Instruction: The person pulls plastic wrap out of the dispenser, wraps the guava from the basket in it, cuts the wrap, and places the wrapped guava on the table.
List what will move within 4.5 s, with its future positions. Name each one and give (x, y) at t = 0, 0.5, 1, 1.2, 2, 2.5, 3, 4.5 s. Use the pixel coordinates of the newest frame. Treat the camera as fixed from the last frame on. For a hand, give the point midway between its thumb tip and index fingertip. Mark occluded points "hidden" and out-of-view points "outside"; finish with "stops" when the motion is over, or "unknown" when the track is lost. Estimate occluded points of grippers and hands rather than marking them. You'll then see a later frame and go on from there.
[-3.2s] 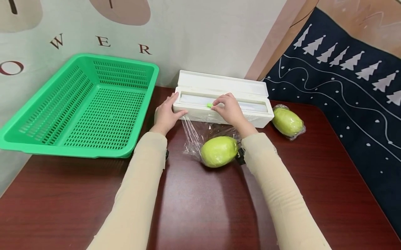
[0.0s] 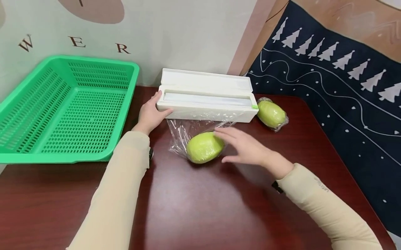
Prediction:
green guava: (205, 147) (202, 146) (202, 145) (201, 143) (203, 132) (202, 129) (201, 128) (199, 145)
clear plastic wrap sheet: (198, 133) (195, 133) (196, 132) (196, 131) (202, 126) (200, 123) (200, 123) (207, 134)
left hand: (160, 100) (159, 99) (159, 92) (183, 109) (196, 123) (181, 106) (171, 107) (162, 109)
right hand: (215, 144) (204, 146) (203, 144) (202, 143) (204, 132) (207, 126) (206, 127) (248, 109)

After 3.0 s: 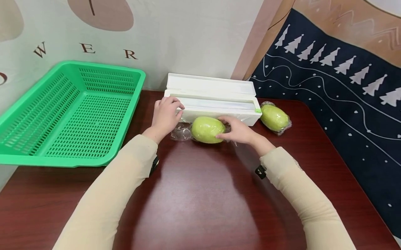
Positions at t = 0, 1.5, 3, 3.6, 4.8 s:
green guava: (208, 130) (209, 146) stops
clear plastic wrap sheet: (204, 126) (211, 136) (210, 134) (210, 125) (216, 140)
left hand: (177, 110) (168, 112) (162, 99) (164, 88) (174, 142)
right hand: (211, 130) (252, 112) (246, 116) (242, 108) (249, 133)

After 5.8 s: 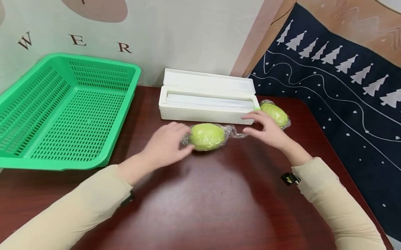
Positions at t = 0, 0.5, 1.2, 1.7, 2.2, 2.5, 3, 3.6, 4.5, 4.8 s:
green guava: (207, 137) (207, 137) (206, 135) (207, 134) (207, 132) (207, 133) (204, 141) (207, 143) (210, 146) (207, 144)
clear plastic wrap sheet: (211, 136) (210, 135) (209, 134) (207, 134) (206, 131) (205, 130) (202, 134) (208, 133) (206, 136) (204, 135)
left hand: (186, 143) (200, 131) (198, 129) (198, 128) (196, 134) (195, 132) (192, 133) (192, 135) (197, 138) (196, 135)

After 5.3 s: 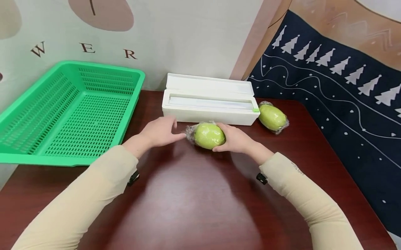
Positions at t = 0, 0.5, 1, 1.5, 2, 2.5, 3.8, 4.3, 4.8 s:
green guava: (209, 136) (208, 136) (209, 136) (209, 140) (208, 140) (208, 141) (212, 142) (237, 138) (267, 139)
clear plastic wrap sheet: (206, 135) (208, 135) (209, 136) (209, 139) (208, 140) (208, 141) (212, 142) (237, 138) (267, 139)
left hand: (177, 134) (196, 133) (203, 135) (198, 140) (198, 140) (195, 139) (203, 135) (224, 132) (251, 134)
right hand: (207, 137) (207, 137) (206, 137) (209, 141) (209, 139) (212, 139) (215, 136) (237, 133) (266, 132)

